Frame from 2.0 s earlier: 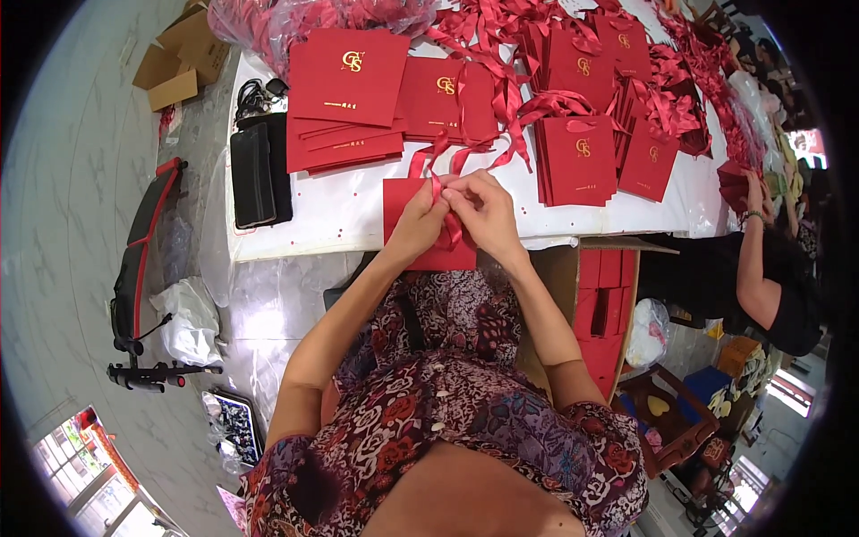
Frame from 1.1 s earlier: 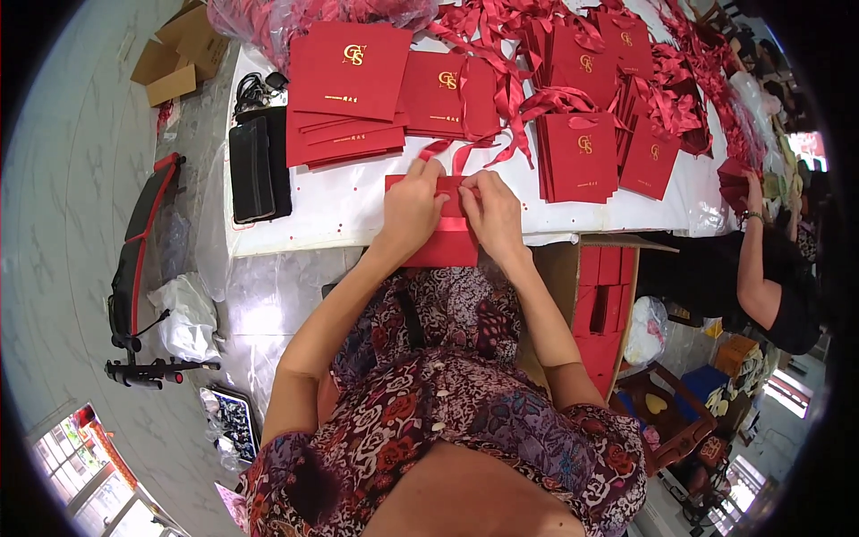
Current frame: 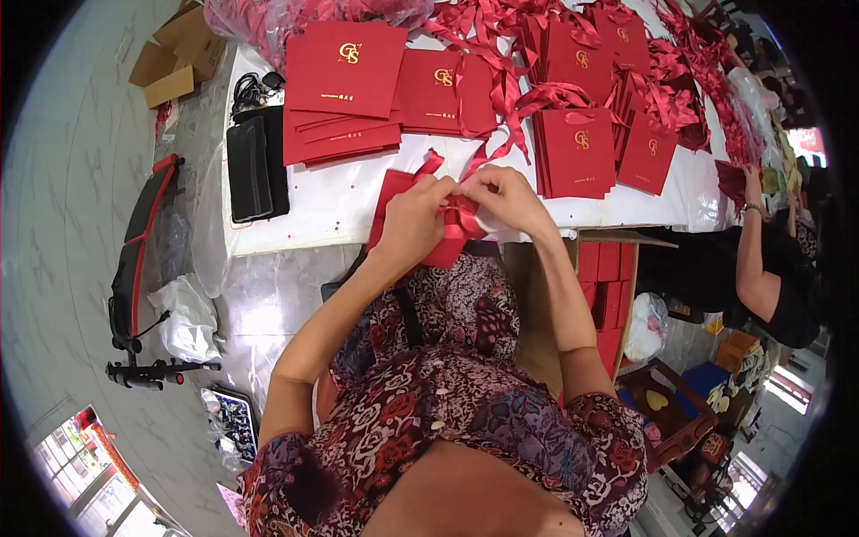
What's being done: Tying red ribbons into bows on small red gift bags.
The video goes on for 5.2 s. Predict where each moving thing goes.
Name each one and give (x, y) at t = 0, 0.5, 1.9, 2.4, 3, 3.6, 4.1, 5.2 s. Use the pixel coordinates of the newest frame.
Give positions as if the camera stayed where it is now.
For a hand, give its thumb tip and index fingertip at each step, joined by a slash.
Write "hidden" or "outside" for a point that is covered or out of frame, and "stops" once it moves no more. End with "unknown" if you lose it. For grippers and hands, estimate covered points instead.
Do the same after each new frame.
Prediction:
red gift bag with gold logo: (420, 220) (438, 222) (443, 226) (455, 221) (458, 225) (456, 225) (447, 232) (451, 234)
red satin ribbon: (464, 223) (462, 225) (437, 209) (436, 204) (450, 215) (475, 252) (457, 237) (466, 238)
left hand: (438, 205)/(452, 189) (446, 197)/(459, 181) (418, 195)/(417, 183) (421, 196)/(425, 185) (426, 207)/(430, 197) (446, 209)/(446, 202) (429, 196)/(427, 191) (441, 180)/(439, 165)
right hand: (467, 188)/(466, 187) (488, 148)/(490, 154) (438, 197)/(446, 192) (436, 197)/(447, 196) (436, 204)/(447, 198) (452, 192)/(448, 197) (454, 151)/(455, 153) (469, 164)/(468, 166)

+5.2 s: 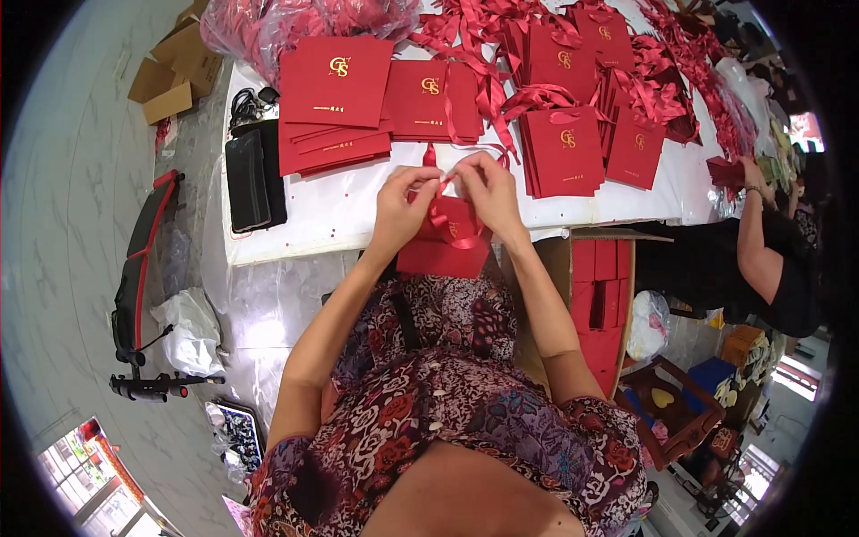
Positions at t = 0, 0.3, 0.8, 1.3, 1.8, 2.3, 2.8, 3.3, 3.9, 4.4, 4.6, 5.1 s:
red gift bag with gold logo: (446, 238) (456, 230) (451, 201) (635, 145) stops
red satin ribbon: (460, 242) (471, 229) (452, 161) (647, 106) (645, 113) stops
red gift bag with gold logo: (432, 98) (432, 98) (432, 98) (432, 98) (432, 98) (432, 98) (430, 104) (438, 197) (442, 218) (438, 223) (437, 229) (425, 216)
red satin ribbon: (454, 137) (454, 137) (454, 137) (454, 137) (450, 166) (435, 221) (434, 231) (480, 251) (464, 185) (463, 191) (462, 197) (478, 231)
left hand: (434, 185)/(431, 171) (449, 232)/(438, 189) (444, 207)/(432, 166) (472, 162)/(466, 132) (447, 181)/(454, 172) (454, 230)/(453, 221) (440, 157)/(452, 129) (454, 197)/(446, 163) (451, 194)/(446, 172) (450, 200)/(457, 182) (449, 209)/(454, 190) (459, 208)/(464, 201)
right hand: (460, 168)/(459, 170) (478, 145)/(477, 146) (517, 151)/(516, 136) (604, 160)/(621, 145) (532, 175)/(545, 160) (479, 166)/(494, 168) (483, 181)/(491, 183) (490, 189)/(482, 183) (465, 187)/(470, 186) (462, 195)/(471, 193) (461, 194)/(467, 193) (468, 203)/(468, 201)

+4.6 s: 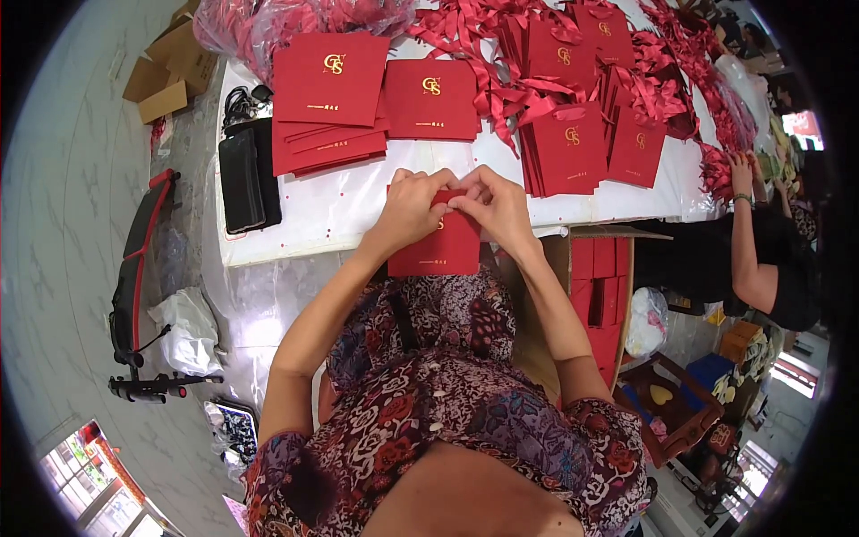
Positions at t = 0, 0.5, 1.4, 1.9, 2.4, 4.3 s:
red gift bag with gold logo: (435, 230) (422, 216) (436, 203) (436, 203) (441, 200) (454, 229)
red satin ribbon: (460, 196) (484, 236) (485, 180) (446, 208) (471, 164) (458, 235)
left hand: (447, 208)/(452, 189) (457, 208)/(462, 200) (480, 203)/(471, 184) (437, 214)/(437, 202) (420, 206)/(406, 180) (439, 200)/(433, 188)
right hand: (460, 193)/(465, 192) (467, 202)/(466, 200) (474, 174)/(481, 185) (472, 191)/(485, 170) (453, 199)/(457, 192) (460, 181)/(460, 176)

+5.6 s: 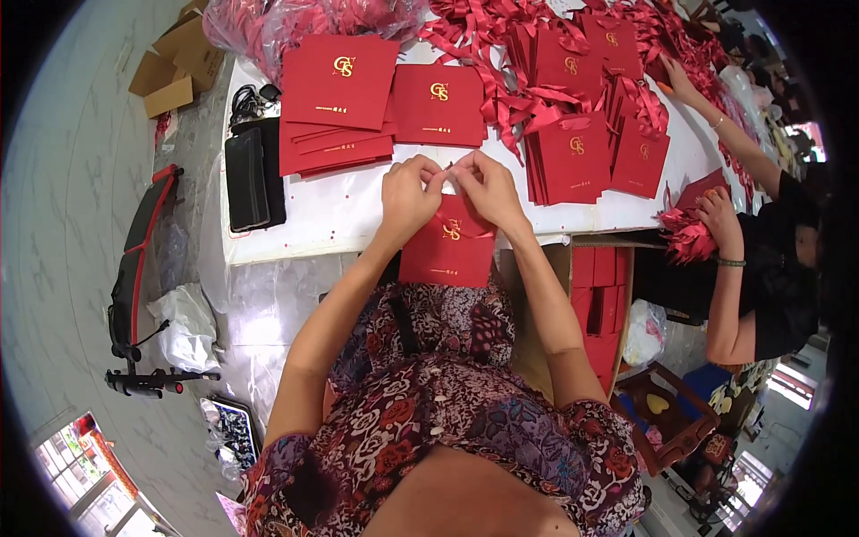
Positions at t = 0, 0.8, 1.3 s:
red gift bag with gold logo: (450, 240) (434, 205) (421, 223)
red satin ribbon: (470, 231) (472, 200) (448, 138)
left hand: (441, 176)/(432, 173) (427, 225)/(423, 200) (417, 254)/(437, 215)
right hand: (454, 170)/(458, 171) (487, 143)/(481, 146) (501, 138)/(513, 137)

